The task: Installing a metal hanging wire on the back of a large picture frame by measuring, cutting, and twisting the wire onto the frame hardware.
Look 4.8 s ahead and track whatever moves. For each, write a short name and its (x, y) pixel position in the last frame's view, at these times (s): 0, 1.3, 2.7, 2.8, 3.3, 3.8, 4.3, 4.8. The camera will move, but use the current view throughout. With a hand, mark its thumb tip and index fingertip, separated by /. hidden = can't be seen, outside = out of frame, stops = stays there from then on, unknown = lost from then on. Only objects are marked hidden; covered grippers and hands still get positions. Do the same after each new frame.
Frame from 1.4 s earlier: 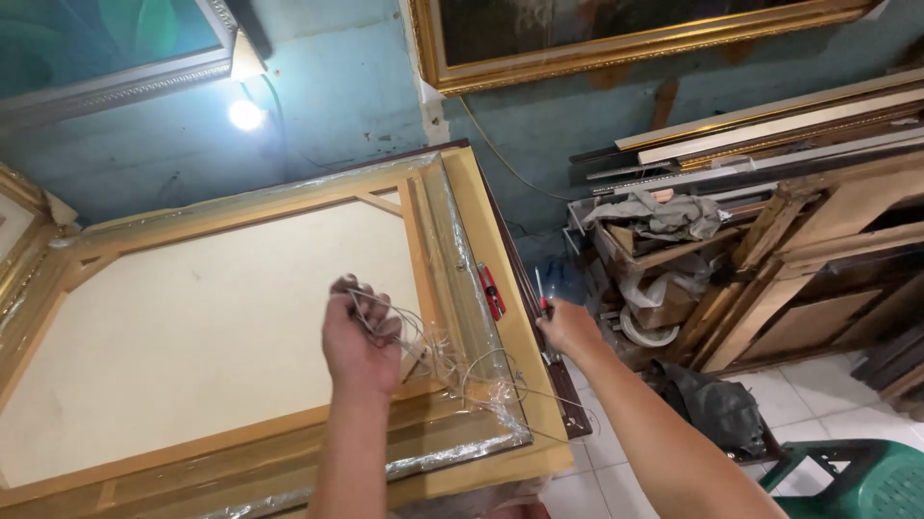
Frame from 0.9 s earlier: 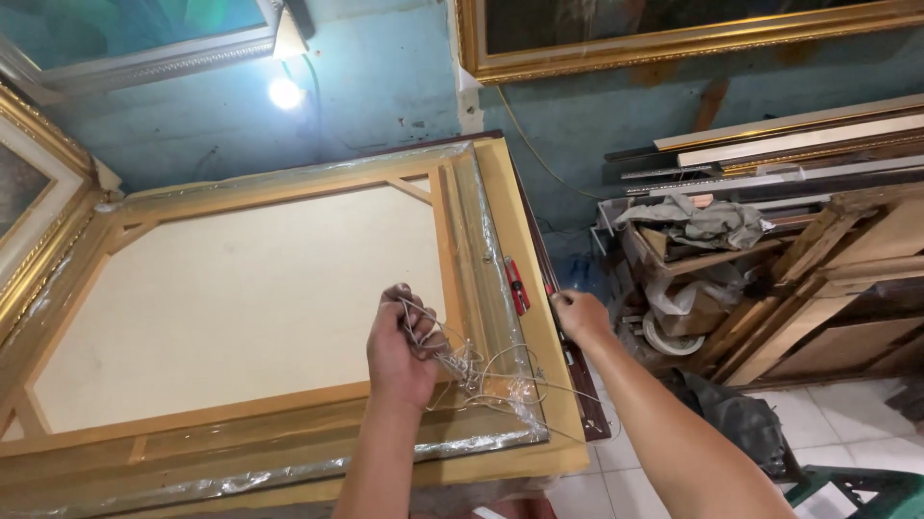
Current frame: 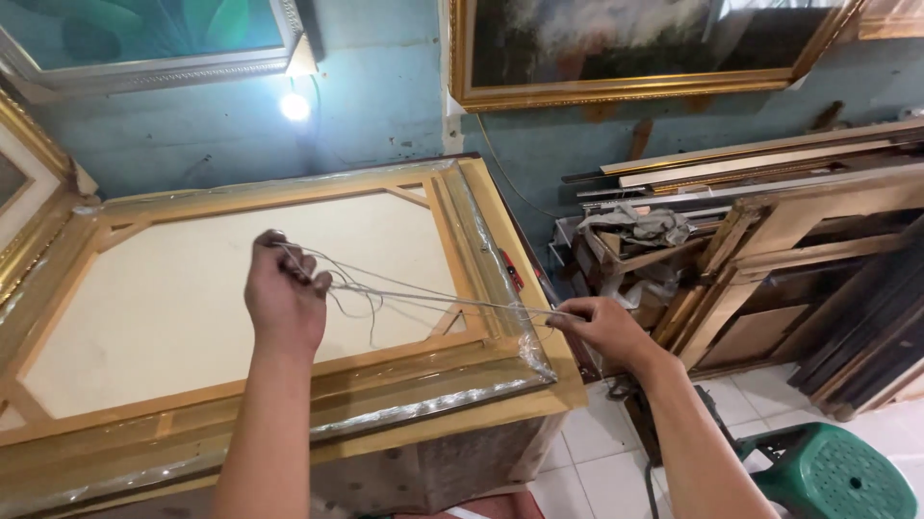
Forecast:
thin metal hanging wire: (378, 293) (347, 345) (376, 376) (381, 374) (385, 365) (386, 358) (384, 363) (370, 359)
left hand: (286, 250)/(277, 241) (211, 330)/(213, 324) (260, 400)/(250, 366) (306, 406)/(308, 392) (367, 428)/(365, 422) (365, 413)/(371, 407) (336, 365)/(338, 367) (303, 343)/(307, 333)
right hand: (551, 318)/(547, 317) (413, 307)/(435, 288) (435, 354)/(421, 338) (436, 364)/(431, 350) (433, 402)/(425, 389) (427, 394)/(426, 387) (449, 322)/(447, 310) (447, 328)/(445, 330)

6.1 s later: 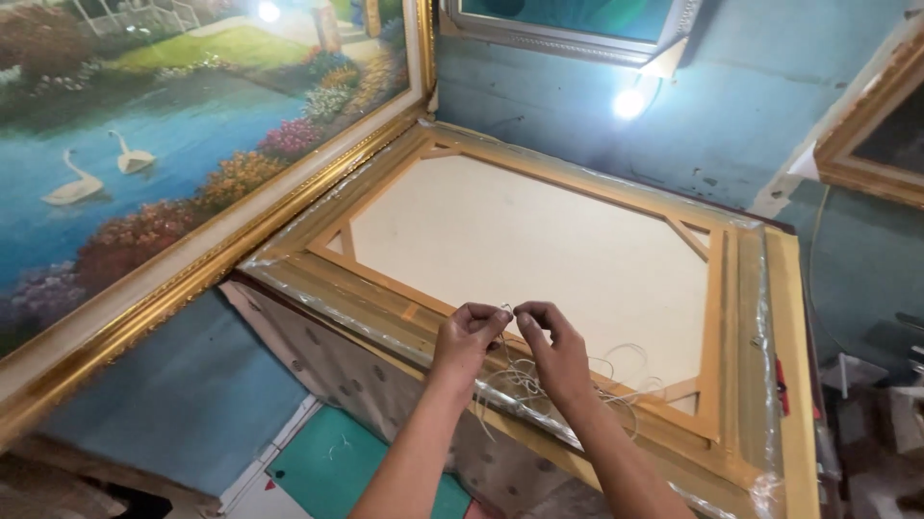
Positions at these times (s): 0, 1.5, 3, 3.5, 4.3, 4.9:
thin metal hanging wire: (527, 375) (386, 243) (369, 234) (370, 243) (352, 251) (316, 254)
left hand: (510, 315)/(503, 315) (340, 205)/(343, 208) (328, 187)/(338, 185) (325, 201)/(331, 200) (296, 217)/(298, 222) (336, 266)/(338, 268)
right hand: (518, 315)/(514, 310) (359, 192)/(362, 191) (341, 191)/(344, 191) (339, 189)/(343, 183) (370, 238)/(380, 250) (338, 277)/(335, 240)

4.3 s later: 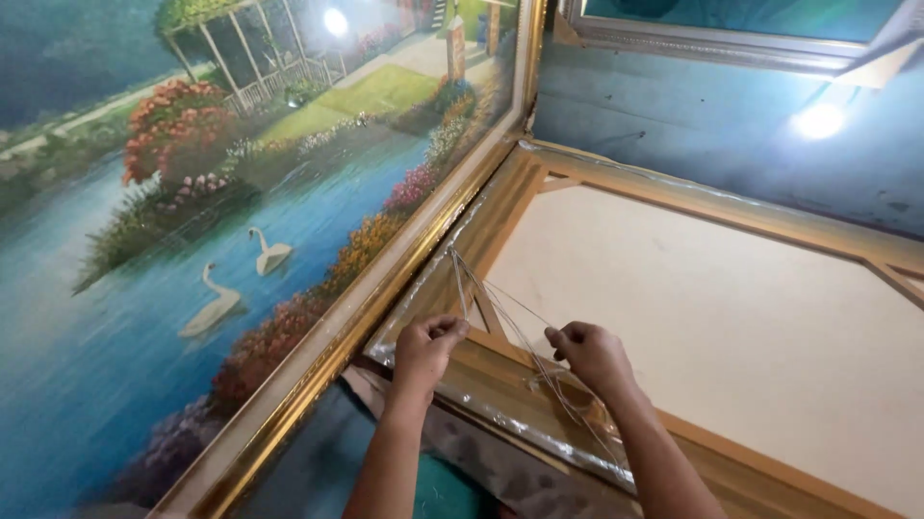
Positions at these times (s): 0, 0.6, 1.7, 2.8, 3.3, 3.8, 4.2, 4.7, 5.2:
thin metal hanging wire: (534, 360) (567, 424) outside (747, 420) (611, 339) (593, 335) (577, 302) (557, 254) (561, 267)
left hand: (469, 326)/(466, 327) (604, 446)/(596, 441) outside (591, 415)/(585, 404) (462, 262)/(463, 258) (459, 260)/(457, 261) (447, 191)/(446, 196) (437, 229)/(435, 225) (462, 197)/(455, 184)
right hand: (546, 336)/(552, 346) (621, 472)/(580, 394) outside (874, 368)/(852, 366) (540, 314)/(544, 304) (525, 315)/(529, 306) (514, 288)/(515, 272) (582, 187)/(583, 202) (565, 220)/(567, 233)

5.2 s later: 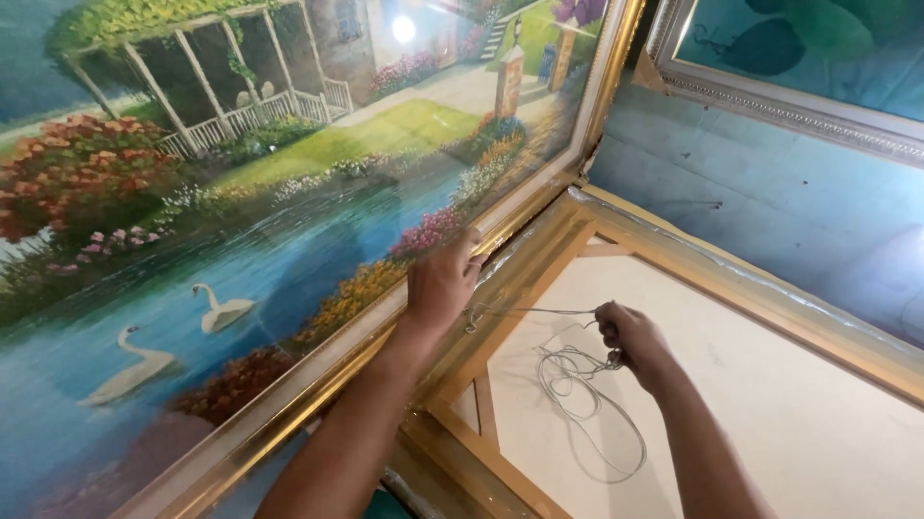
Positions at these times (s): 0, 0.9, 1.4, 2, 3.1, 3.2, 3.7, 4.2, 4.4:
thin metal hanging wire: (580, 372) (598, 365) (642, 363) (813, 513) (657, 446) (657, 443) (652, 444) (602, 433) (587, 427)
left hand: (480, 260)/(475, 245) (456, 254)/(455, 231) (473, 274)/(460, 254) (506, 315)/(513, 339) (459, 315)/(464, 304) (463, 316)/(466, 310) (468, 310)/(472, 302) (495, 306)/(499, 302) (528, 325)/(520, 307)
right hand: (599, 311)/(599, 327) (684, 299)/(698, 318) (771, 298)/(785, 316) outside (517, 372)/(532, 363) (515, 368)/(531, 363) (522, 363)/(537, 374) (538, 333)/(540, 328) (533, 322)/(531, 319)

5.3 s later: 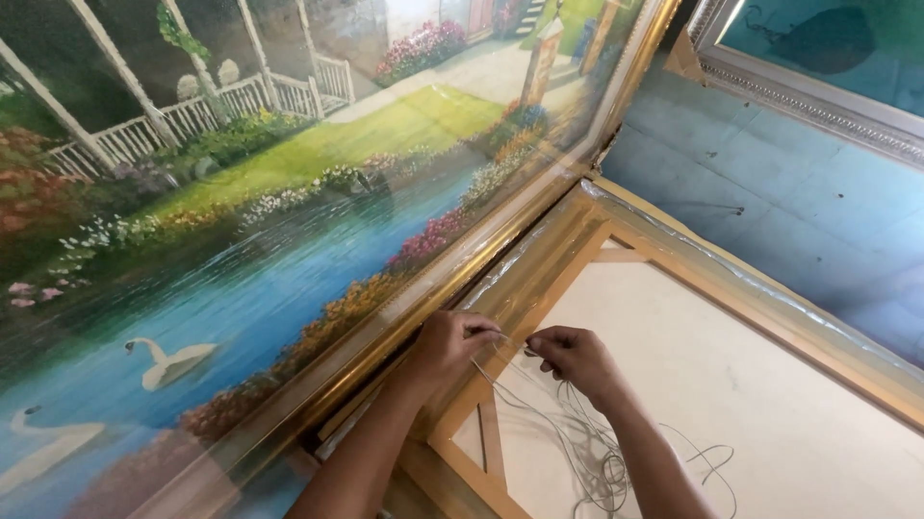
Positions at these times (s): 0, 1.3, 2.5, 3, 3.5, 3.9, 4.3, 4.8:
thin metal hanging wire: (592, 440) (593, 455) (603, 435) (600, 430) (601, 428) (602, 430) (615, 431) (617, 432)
left hand: (501, 336)/(503, 333) (530, 331)/(528, 322) (470, 309)/(469, 304) (468, 306)/(468, 301) (466, 317)/(473, 307) (465, 314)/(472, 311) (464, 311)/(463, 305) (462, 311)/(463, 307)
right hand: (532, 345)/(532, 344) (545, 320)/(523, 318) (475, 327)/(484, 328) (474, 321)/(480, 320) (473, 311)/(476, 312) (475, 324)/(474, 317) (479, 323)/(487, 322) (490, 324)/(493, 319)

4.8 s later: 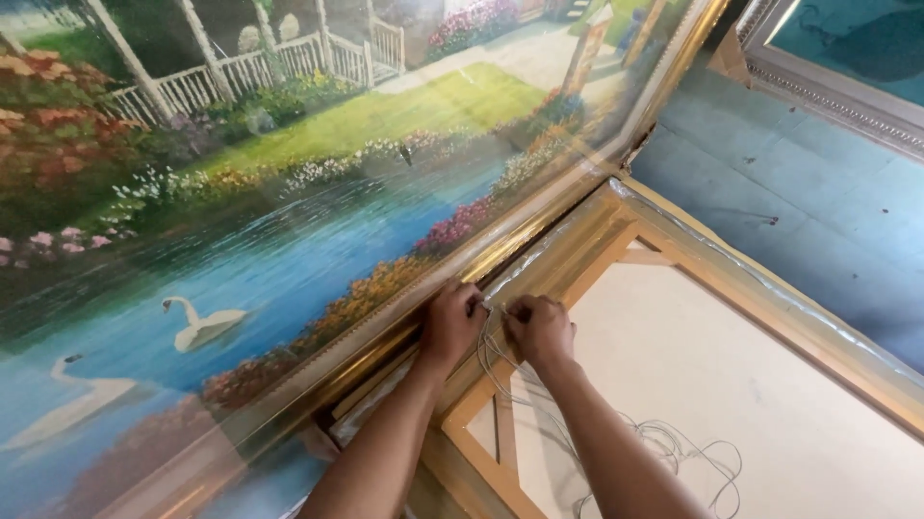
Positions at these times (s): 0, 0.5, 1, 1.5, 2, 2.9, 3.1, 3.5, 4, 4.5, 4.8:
thin metal hanging wire: (632, 440) (581, 432) (578, 432) (572, 435) (570, 434) (566, 431) (563, 430) (609, 427) (569, 423) stops
left hand: (481, 306)/(482, 301) (484, 310)/(486, 304) (482, 308)/(486, 302) (484, 310)/(489, 302) (487, 308)/(491, 302) (485, 307)/(491, 301) (485, 307)/(491, 300) (485, 304)/(486, 300) (478, 288)/(481, 284) stops
right hand: (508, 321)/(511, 316) (507, 322)/(502, 317) (510, 317)/(507, 310) (496, 325)/(497, 316) (497, 315)/(499, 306) (496, 317)/(495, 308) (500, 315)/(498, 305) (498, 311)/(501, 294) (498, 303)/(494, 293) (489, 306)/(489, 302) (495, 312)/(497, 306)

